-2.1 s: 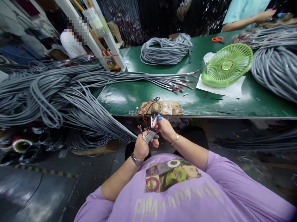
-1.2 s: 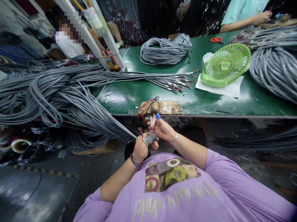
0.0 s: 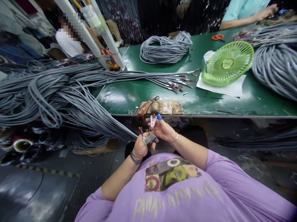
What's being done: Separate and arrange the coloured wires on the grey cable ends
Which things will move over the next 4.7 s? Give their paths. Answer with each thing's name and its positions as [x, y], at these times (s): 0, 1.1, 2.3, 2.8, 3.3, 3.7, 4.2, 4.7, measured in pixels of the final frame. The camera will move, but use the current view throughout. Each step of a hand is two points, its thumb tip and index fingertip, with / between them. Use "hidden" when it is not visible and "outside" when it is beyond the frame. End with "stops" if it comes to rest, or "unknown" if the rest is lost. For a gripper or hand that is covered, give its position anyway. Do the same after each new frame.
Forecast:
left hand: [153, 135]/[157, 141] [153, 131]/[156, 136] [153, 131]/[155, 136] [156, 136]/[157, 144] [154, 134]/[157, 141] [157, 141]/[158, 145] [149, 136]/[153, 140] [149, 137]/[153, 141]
right hand: [157, 114]/[149, 120] [156, 113]/[150, 120] [155, 113]/[151, 120] [155, 132]/[155, 133] [157, 134]/[156, 132] [152, 137]/[154, 136] [150, 135]/[153, 135] [149, 134]/[152, 135]

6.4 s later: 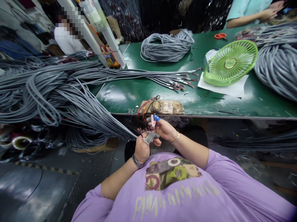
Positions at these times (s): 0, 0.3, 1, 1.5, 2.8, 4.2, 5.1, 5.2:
bundle of grey cables with coloured wire ends: [110, 122] [110, 123] [109, 123] [110, 124] [110, 124] [110, 124] [109, 131] [109, 130]
left hand: [154, 133]/[157, 137] [154, 130]/[157, 134] [152, 134]/[155, 137] [156, 137]/[158, 141] [154, 134]/[157, 137] [152, 135]/[154, 138] [155, 146]/[153, 136] [154, 147]/[154, 137]
right hand: [155, 114]/[150, 120] [158, 114]/[149, 124] [159, 114]/[152, 123] [153, 133]/[154, 134] [159, 112]/[151, 120] [161, 113]/[155, 123] [149, 151]/[149, 144] [149, 150]/[150, 145]

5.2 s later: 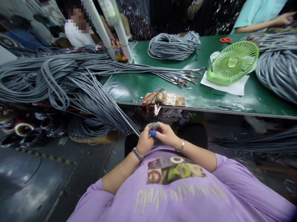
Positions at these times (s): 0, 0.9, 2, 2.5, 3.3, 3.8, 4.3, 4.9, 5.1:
left hand: [156, 135]/[156, 126] [160, 126]/[156, 133] [155, 124]/[156, 129] [157, 127]/[157, 132] [157, 127]/[158, 133] [156, 126]/[157, 132] [152, 124]/[153, 129] [151, 125]/[153, 129] [152, 126]/[153, 131]
right hand: [151, 134]/[152, 130] [155, 122]/[157, 121] [154, 123]/[153, 120] [153, 123]/[156, 123] [157, 123]/[158, 123] [156, 122]/[156, 123] [155, 121]/[155, 122] [156, 123]/[157, 125] [154, 122]/[154, 122]

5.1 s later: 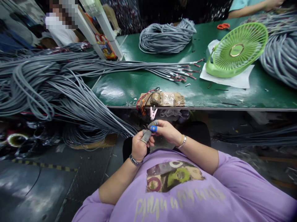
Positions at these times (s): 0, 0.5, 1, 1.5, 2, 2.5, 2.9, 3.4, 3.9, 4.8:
left hand: [149, 132]/[151, 138] [148, 129]/[149, 134] [152, 125]/[153, 130] [152, 125]/[153, 130] [152, 126]/[153, 133] [153, 124]/[153, 129] [151, 126]/[152, 132] [149, 123]/[152, 126] stops
right hand: [151, 128]/[151, 127] [159, 116]/[157, 121] [158, 106]/[151, 115] [157, 103]/[149, 112] [154, 108]/[149, 114] [155, 104]/[149, 111] stops

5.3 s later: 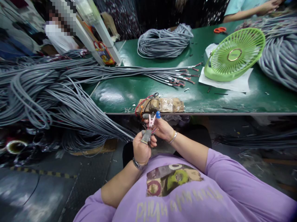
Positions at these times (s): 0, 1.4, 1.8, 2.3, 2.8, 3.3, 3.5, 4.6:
left hand: [150, 132]/[151, 135] [161, 143]/[160, 149] [152, 134]/[153, 142] [153, 139]/[156, 143] [147, 135]/[150, 139] [150, 137]/[153, 140] [155, 139]/[155, 142] [147, 137]/[151, 141]
right hand: [155, 110]/[148, 119] [151, 141]/[154, 139] [154, 135]/[154, 132] [149, 134]/[152, 134] [150, 131]/[154, 133] [148, 132]/[152, 134] [148, 136]/[151, 136] [150, 132]/[152, 134]

